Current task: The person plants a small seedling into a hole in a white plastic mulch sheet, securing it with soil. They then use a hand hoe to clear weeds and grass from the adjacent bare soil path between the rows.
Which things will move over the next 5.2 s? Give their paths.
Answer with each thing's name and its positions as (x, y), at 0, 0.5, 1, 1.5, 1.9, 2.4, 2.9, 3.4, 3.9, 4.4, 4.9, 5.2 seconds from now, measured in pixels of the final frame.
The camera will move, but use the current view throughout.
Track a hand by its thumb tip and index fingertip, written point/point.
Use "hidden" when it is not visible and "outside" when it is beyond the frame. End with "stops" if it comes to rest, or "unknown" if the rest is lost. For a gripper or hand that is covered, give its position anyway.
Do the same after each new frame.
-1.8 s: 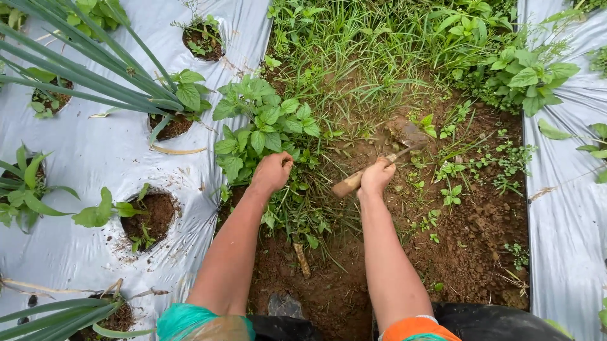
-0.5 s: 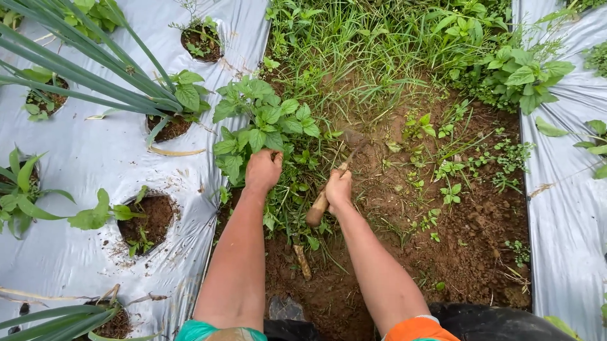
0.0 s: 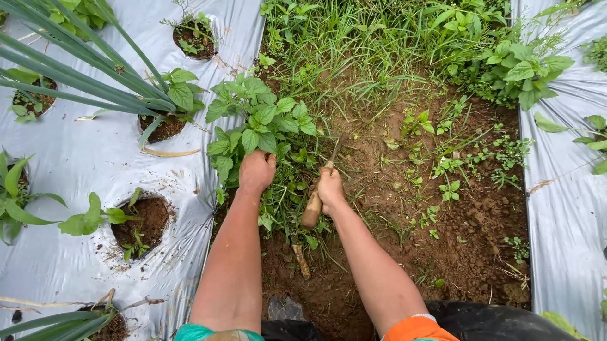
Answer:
hand hoe with wooden handle: (328, 168) (349, 164) (355, 159) (353, 150) (324, 156) (316, 157) (312, 169) (328, 168) (327, 178) (335, 177) (324, 187) (347, 171)
left hand: (271, 158)/(271, 160) (272, 161)/(272, 161) (274, 161)/(274, 162) (270, 165)/(273, 166) (251, 155)/(235, 147) (255, 154)/(237, 133) (256, 156)/(240, 135) (256, 155)/(243, 136) (259, 154)/(247, 137) stops
right hand: (325, 171)/(321, 174) (337, 164)/(344, 166) (350, 161)/(354, 162) (350, 152)/(348, 155) (320, 157)/(321, 158) (314, 158)/(313, 160) (313, 171)/(312, 171) (326, 171)/(325, 173) (324, 183)/(323, 186) (331, 180)/(331, 181) (322, 193)/(322, 195) (341, 177)/(338, 179)

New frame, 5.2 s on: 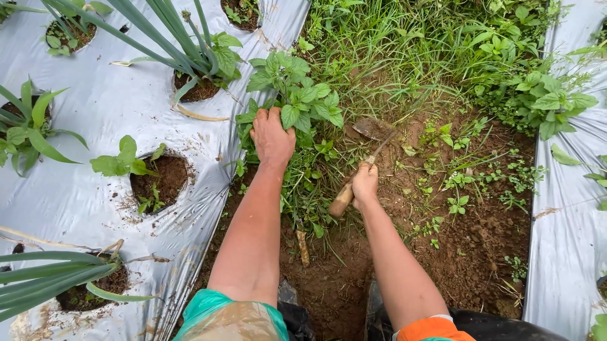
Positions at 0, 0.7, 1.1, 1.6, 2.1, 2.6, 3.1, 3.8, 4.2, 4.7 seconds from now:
hand hoe with wooden handle: (368, 163) (338, 186) (344, 172) (360, 133) (347, 140) (338, 151) (340, 141) (340, 161) (341, 158) (351, 144)
left hand: (288, 130)/(280, 113) (287, 127)/(279, 112) (289, 128)/(280, 115) (285, 130)/(278, 113) (275, 132)/(270, 115) (276, 134)/(270, 115) (274, 129)/(272, 116) (280, 165)/(277, 165) (284, 188)/(280, 181) (307, 211)/(295, 191)
right hand: (361, 168)/(357, 170) (337, 188)/(337, 189) (336, 178)/(340, 175) (351, 140)/(354, 139) (343, 144)/(344, 143) (336, 157)/(336, 155) (339, 145)/(335, 146) (341, 166)/(342, 165) (340, 166)/(338, 167) (348, 146)/(345, 148)

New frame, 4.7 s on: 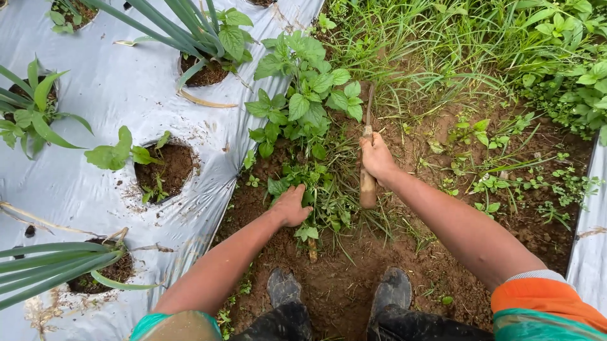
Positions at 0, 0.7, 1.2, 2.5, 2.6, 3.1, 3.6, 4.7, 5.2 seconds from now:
hand hoe with wooden handle: (367, 139) (352, 169) (383, 177) (359, 176) (362, 178) (361, 165) (355, 171) (357, 164) (356, 169)
pile of cut weeds and grass: (318, 194) (316, 195) (327, 190) (328, 200) stops
left hand: (314, 209)/(303, 186) (308, 200)/(293, 177) (350, 213)/(342, 201) (326, 196)/(320, 202) (314, 188)/(297, 182) (334, 202)/(325, 187) (336, 206)/(328, 192) (339, 207)/(331, 193) (338, 212)/(332, 198)
right hand: (363, 142)/(360, 143) (353, 177)/(355, 175) (391, 181)/(388, 185) (361, 183)/(361, 180) (363, 185)/(362, 185) (364, 171)/(358, 173) (357, 176)/(352, 178) (357, 170)/(353, 175) (351, 174)/(352, 175)

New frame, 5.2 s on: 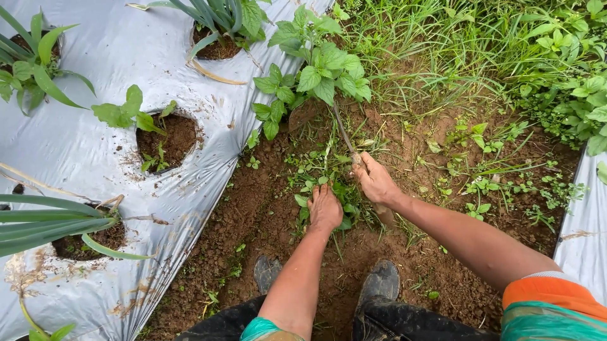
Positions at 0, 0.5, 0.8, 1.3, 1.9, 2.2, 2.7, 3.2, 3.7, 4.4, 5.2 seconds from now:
hand hoe with wooden handle: (358, 161) (359, 161) (352, 173) (363, 176) (424, 182) (392, 146) (370, 157) (369, 164) (387, 187) (382, 159) (362, 149)
pile of cut weeds and grass: (330, 189) (330, 190) (331, 192) (330, 193) (361, 200) (362, 198) (357, 202) (357, 204) (350, 206) (362, 217) (355, 223)
left hand: (335, 204)/(330, 190) (337, 204)/(330, 189) (336, 205)/(330, 189) (337, 206)/(331, 188) (362, 213)/(362, 197) (352, 198)/(349, 194) (349, 208)/(332, 192) (347, 210)/(334, 194) (318, 229)/(302, 217) (326, 250)/(324, 229) (277, 161)/(279, 151)
right hand: (353, 165)/(353, 166) (354, 171)/(357, 171) (354, 184)/(357, 186) (364, 186)/(368, 189) (424, 192)/(425, 183) (391, 156)/(394, 164) (371, 165)/(372, 173) (373, 171)/(376, 179) (389, 195)/(396, 204) (380, 169)/(383, 175) (358, 153)/(355, 160)

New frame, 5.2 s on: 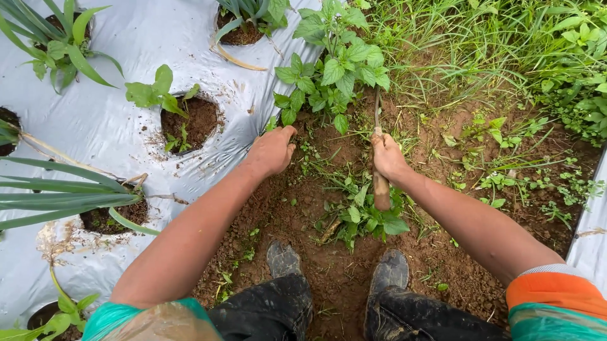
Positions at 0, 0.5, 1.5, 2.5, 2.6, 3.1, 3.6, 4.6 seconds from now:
hand hoe with wooden handle: (378, 137) (374, 147) (365, 162) (399, 182) (392, 172) (382, 178) (383, 178) (400, 136)
left hand: (295, 146)/(296, 137) (282, 146)/(287, 137) (278, 151)/(286, 141) (291, 149)/(296, 146) (290, 149)/(295, 147) (287, 151)/(293, 148) (291, 149)/(296, 147) (310, 142)/(310, 135)
right hand: (375, 141)/(371, 149) (372, 150)/(367, 160) (363, 167)/(364, 167) (405, 190)/(406, 197) (396, 178)/(397, 186) (385, 183)/(391, 192) (385, 188)/(392, 193) (395, 144)/(394, 154)

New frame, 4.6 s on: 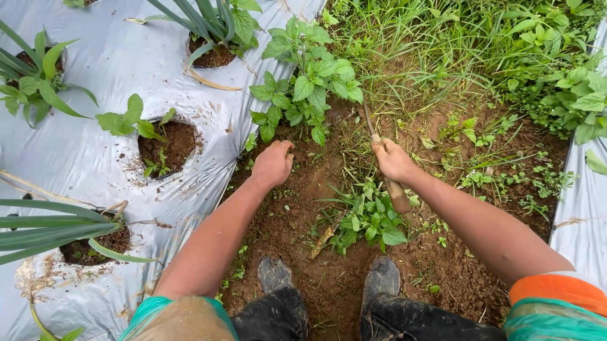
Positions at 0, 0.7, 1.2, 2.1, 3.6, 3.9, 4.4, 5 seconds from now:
hand hoe with wooden handle: (377, 142) (363, 121) (365, 115) (340, 126) (341, 139) (351, 118) (357, 164) (399, 186)
tall broadleaf weed: (308, 76) (309, 68) (298, 71) (290, 70) (283, 75) (288, 78) (304, 109) (325, 167)
left hand: (290, 155)/(291, 148) (299, 115)/(305, 111) (296, 96)/(298, 77) (289, 100)/(276, 82) (287, 102)/(277, 83) (289, 103)/(281, 83) (306, 137)/(304, 118) (332, 184)/(320, 181)
right hand: (373, 150)/(373, 161) (364, 122)/(358, 132) (364, 115)/(357, 122) (341, 129)/(337, 138) (338, 148)/(340, 152) (348, 127)/(348, 133) (355, 173)/(359, 178) (403, 196)/(403, 198)

